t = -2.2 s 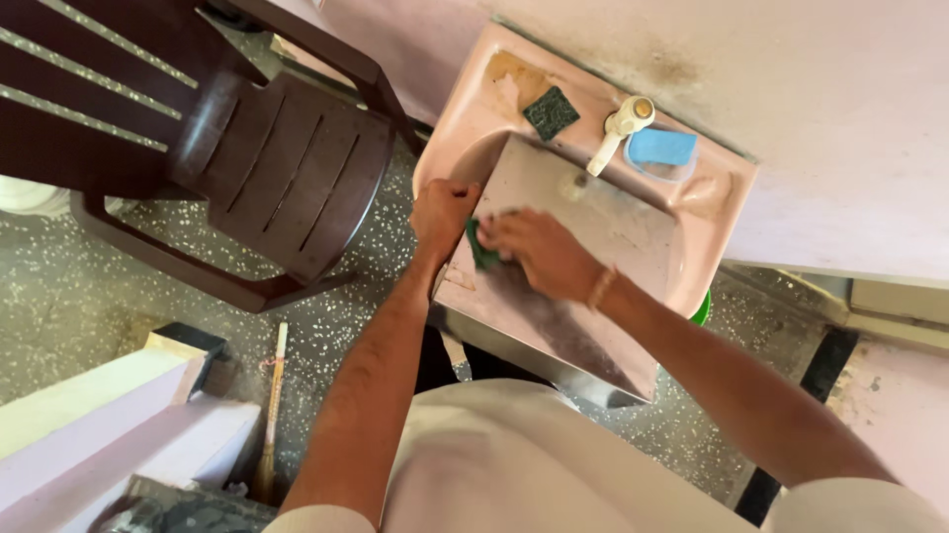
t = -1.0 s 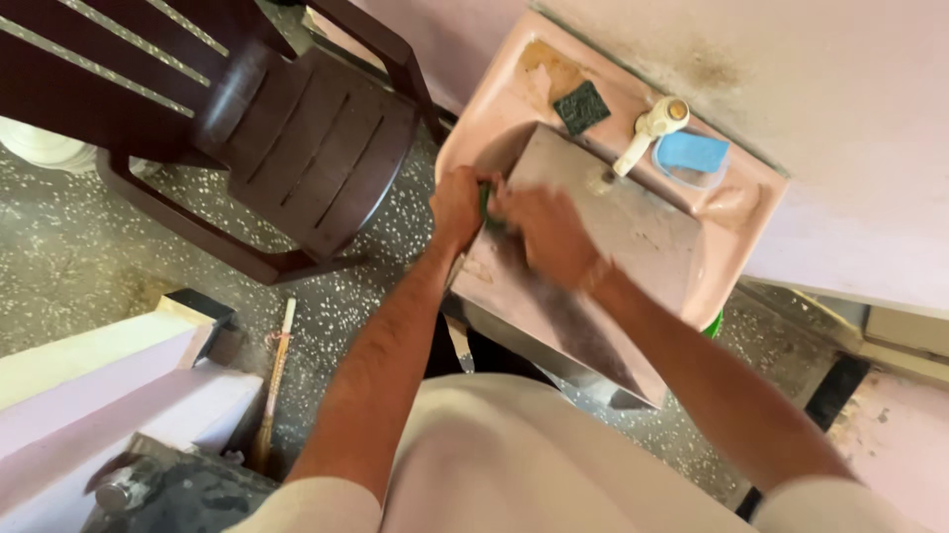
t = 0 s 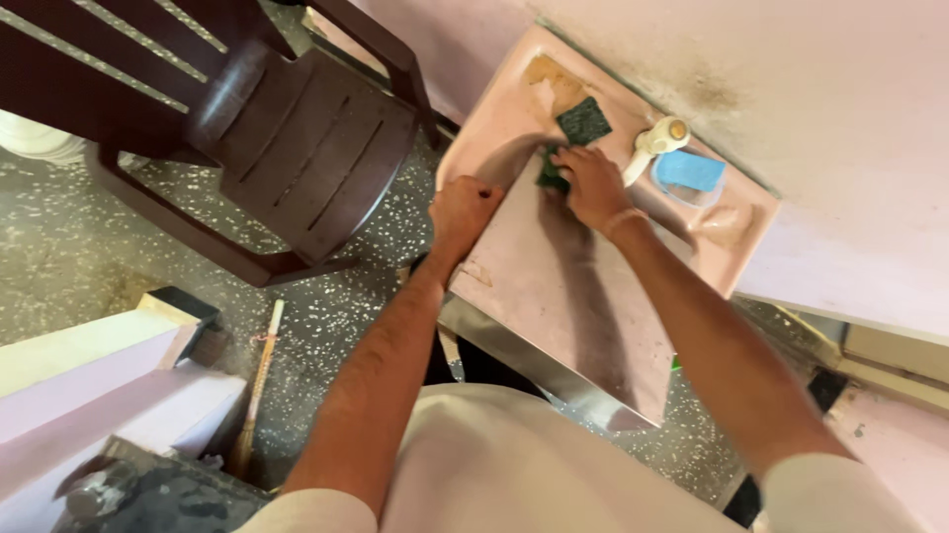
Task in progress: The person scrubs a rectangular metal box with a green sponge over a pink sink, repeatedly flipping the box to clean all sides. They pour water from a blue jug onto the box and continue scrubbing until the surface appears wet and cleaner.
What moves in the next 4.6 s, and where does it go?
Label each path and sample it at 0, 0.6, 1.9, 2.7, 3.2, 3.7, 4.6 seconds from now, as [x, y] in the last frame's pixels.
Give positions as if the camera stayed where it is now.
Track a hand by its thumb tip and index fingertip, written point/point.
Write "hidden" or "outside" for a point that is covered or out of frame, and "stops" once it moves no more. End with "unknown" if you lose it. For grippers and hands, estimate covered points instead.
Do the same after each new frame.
rectangular metal box: [571, 281] [577, 276] [573, 269] [592, 273] [590, 278] [584, 276] [572, 285]
green sponge: [553, 169] [488, 254] [485, 276] [481, 294] [476, 291] [613, 294] [647, 234]
right hand: [562, 184]/[549, 171] [530, 263]/[499, 244] [518, 315]/[486, 296] [513, 302]/[485, 283] [509, 301]/[486, 276] [597, 308]/[591, 290] [639, 247]/[638, 223]

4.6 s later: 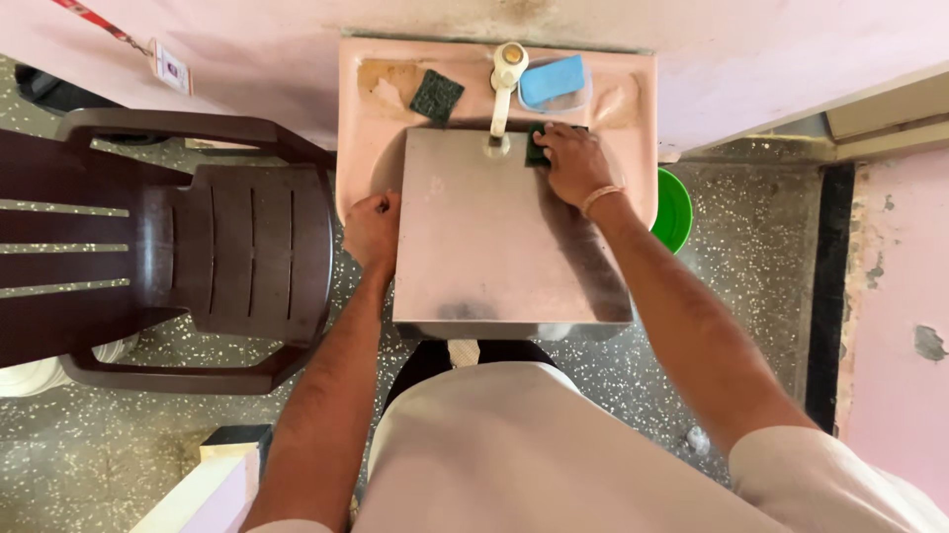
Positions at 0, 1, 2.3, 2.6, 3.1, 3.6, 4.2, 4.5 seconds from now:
green sponge: [543, 145] [528, 156] [572, 227] [591, 200] [596, 217] [596, 218] [611, 239] [608, 292]
right hand: [542, 161]/[530, 140] [551, 169]/[539, 144] [591, 241]/[580, 231] [605, 204]/[590, 196] [613, 222]/[599, 208] [618, 222]/[599, 208] [630, 243]/[609, 225] [615, 290]/[608, 267]

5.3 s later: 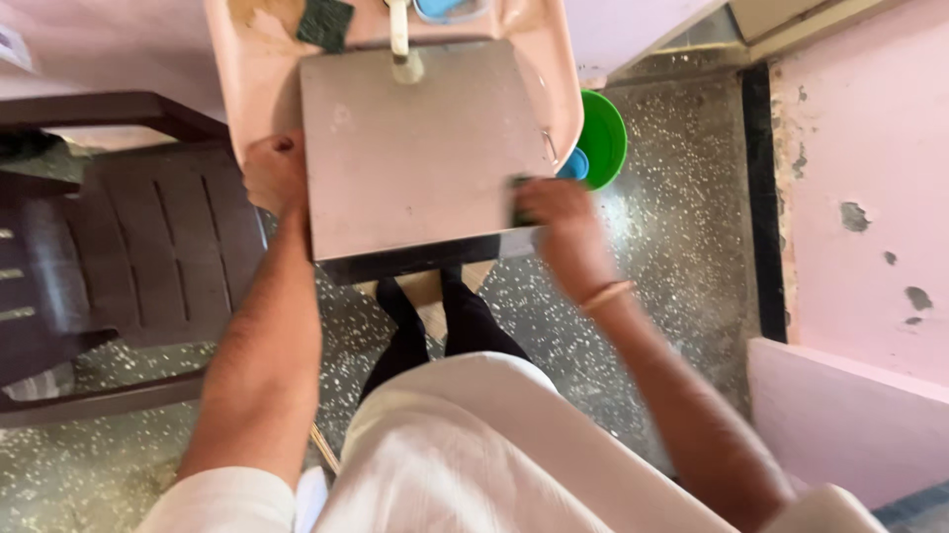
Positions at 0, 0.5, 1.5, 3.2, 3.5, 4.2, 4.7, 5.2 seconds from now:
rectangular metal box: [421, 151] [428, 154] [426, 165] [412, 130] stops
green sponge: [525, 201] [521, 152] [464, 93] [256, 199] [374, 120] [417, 79] [408, 80] [417, 84]
blue plastic jug: [574, 166] [574, 166] [574, 166] [575, 142] [606, 145] [529, 56] [453, 58] [451, 58]
left hand: [297, 134]/[297, 150] [297, 134]/[296, 149] [290, 142]/[293, 156] [234, 178]/[219, 165] [363, 107]/[354, 90] [410, 92]/[406, 74] [426, 112]/[397, 90] [427, 107]/[420, 113]
right hand: [537, 218]/[512, 203] [526, 171]/[512, 150] [473, 121]/[460, 114] [572, 165]/[572, 174] [610, 177]/[616, 176] [578, 45]/[584, 49] [505, 41]/[524, 46] [506, 38]/[525, 46]

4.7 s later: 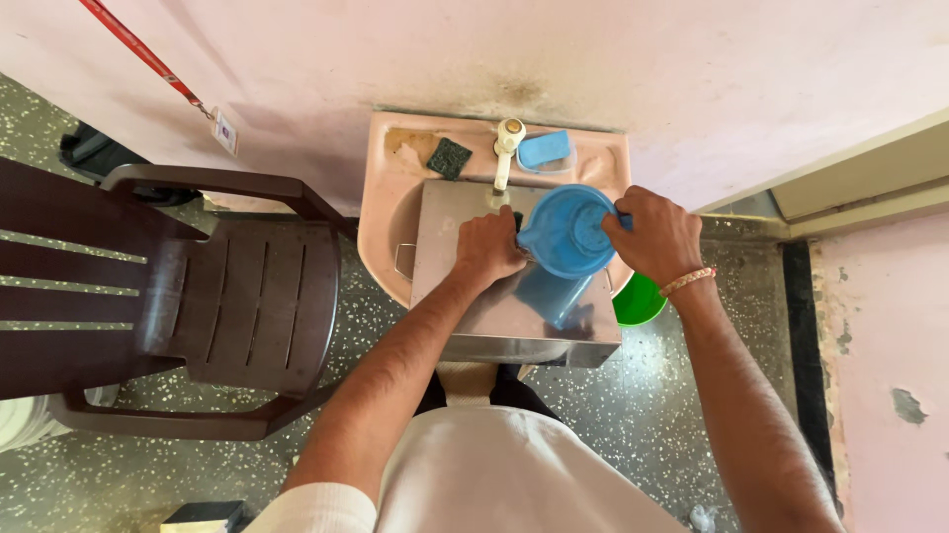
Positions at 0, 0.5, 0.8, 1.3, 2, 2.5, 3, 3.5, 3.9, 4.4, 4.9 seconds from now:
green sponge: [515, 222] [520, 225] [523, 227] [530, 238] [520, 238] [520, 249] [504, 239] [502, 254] [535, 260] [538, 257] [513, 252]
blue plastic jug: [571, 231] [573, 230] [586, 230] [584, 230] [573, 227] [571, 228] [550, 232] [553, 240] [592, 260] [623, 283] [634, 292]
left hand: [524, 248]/[503, 228] [525, 243]/[516, 246] [522, 245]/[519, 224] [524, 237]/[520, 235] [529, 247]/[511, 245] [532, 255]/[506, 252] [498, 253]/[487, 249] [516, 271]/[498, 250] [541, 277]/[535, 257] [552, 268]/[533, 252] [525, 245]/[504, 237]
right hand: [607, 216]/[620, 219] [608, 214]/[621, 220] [617, 212]/[628, 215] [616, 212]/[629, 215] [599, 212]/[613, 216] [597, 212]/[611, 213] [573, 217]/[591, 216] [579, 228]/[597, 224] [618, 250]/[636, 245] [654, 275]/[672, 268] [664, 287]/[683, 280]

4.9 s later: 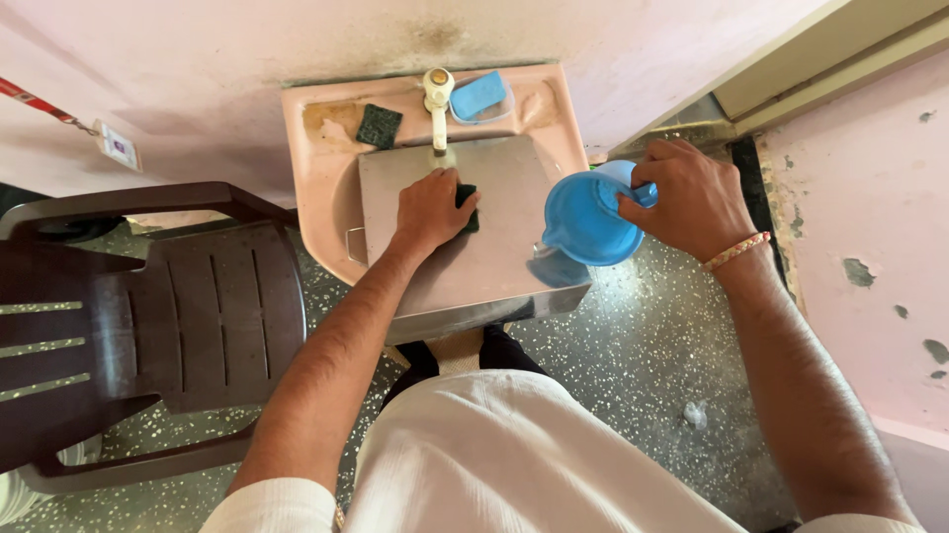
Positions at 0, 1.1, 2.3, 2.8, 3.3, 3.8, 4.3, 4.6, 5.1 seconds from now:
rectangular metal box: [466, 231] [466, 231] [466, 231] [466, 231] [466, 231] [390, 254] [408, 245] [408, 245] [428, 233]
green sponge: [466, 206] [425, 192] hidden [386, 224] [386, 228] [407, 268] [363, 260] [344, 263] [328, 258]
blue plastic jug: [595, 216] [584, 178] [592, 228] [587, 198] stops
left hand: [476, 195]/[453, 192] [432, 178]/[406, 169] unknown
right hand: [622, 203]/[639, 191] [627, 172]/[639, 173] [586, 249]/[586, 259] [545, 196]/[546, 182] [410, 225]/[400, 210] [432, 268]/[401, 248] [384, 235]/[367, 236] [355, 199]/[375, 236] [328, 190]/[354, 226]

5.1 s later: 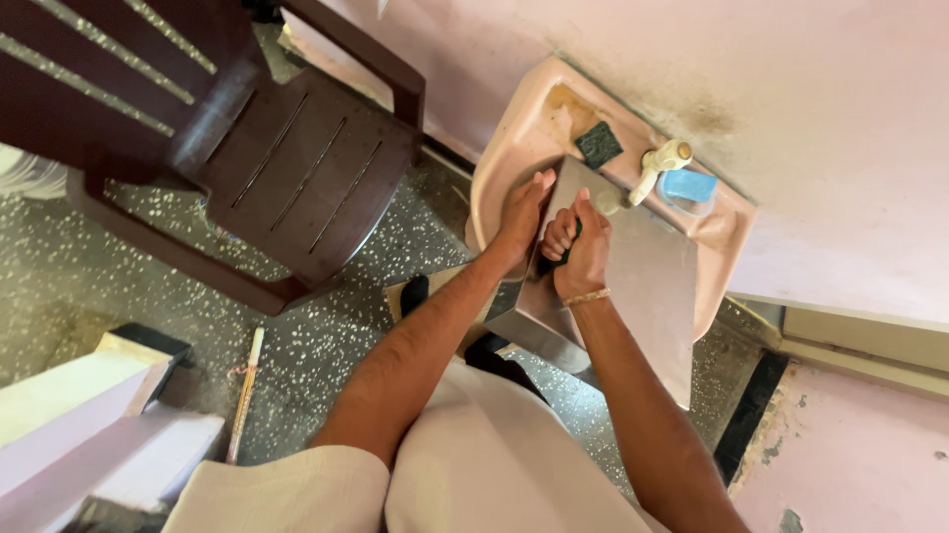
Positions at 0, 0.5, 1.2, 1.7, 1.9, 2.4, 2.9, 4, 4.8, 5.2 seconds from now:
rectangular metal box: [608, 277] [617, 293] [607, 291] [607, 291] [603, 289] [596, 292] [596, 292] [596, 279] [588, 281] [583, 283]
green sponge: [560, 249] [600, 244] [710, 269] stops
dark worn scouring pad: [598, 145] [598, 145] [760, 125] [867, 211] [904, 210] [853, 184] [849, 207] [688, 209] [684, 263] [696, 233]
left hand: [536, 176]/[552, 173] [574, 208]/[577, 183] [618, 142]/[608, 132] [666, 196]/[659, 186] [629, 208]/[632, 192] [640, 230]/[651, 196] [616, 202]/[627, 181] [523, 202]/[509, 208] stops
right hand: [586, 190]/[576, 231] [633, 208]/[610, 240] [724, 292]/[745, 246] [682, 216]/[674, 211] [714, 214]/[714, 213] [682, 204]/[687, 194] [698, 215]/[698, 210] [557, 228]/[552, 194] [559, 287]/[542, 255] [558, 269]/[547, 235]

